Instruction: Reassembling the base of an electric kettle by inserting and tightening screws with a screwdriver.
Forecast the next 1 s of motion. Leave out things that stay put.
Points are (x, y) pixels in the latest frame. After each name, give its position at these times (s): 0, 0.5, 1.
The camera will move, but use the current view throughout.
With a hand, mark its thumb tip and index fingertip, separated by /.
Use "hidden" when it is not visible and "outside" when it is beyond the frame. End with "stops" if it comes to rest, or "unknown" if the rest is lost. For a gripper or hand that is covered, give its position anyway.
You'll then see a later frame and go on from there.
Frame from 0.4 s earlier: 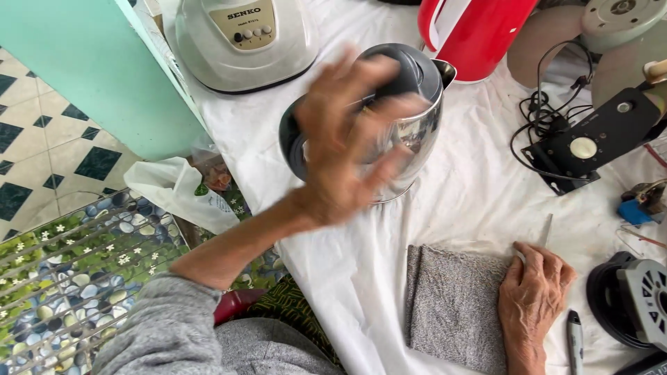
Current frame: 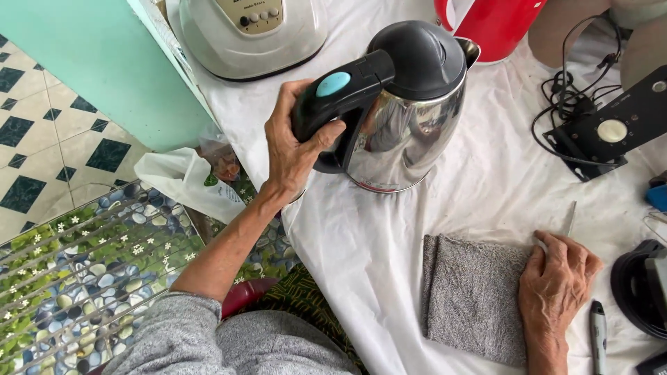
stainless steel electric kettle with black handle: (398, 109) (448, 93) (549, 62)
left hand: (341, 124)/(320, 91) (389, 85)/(360, 93) (519, 43)/(492, 42)

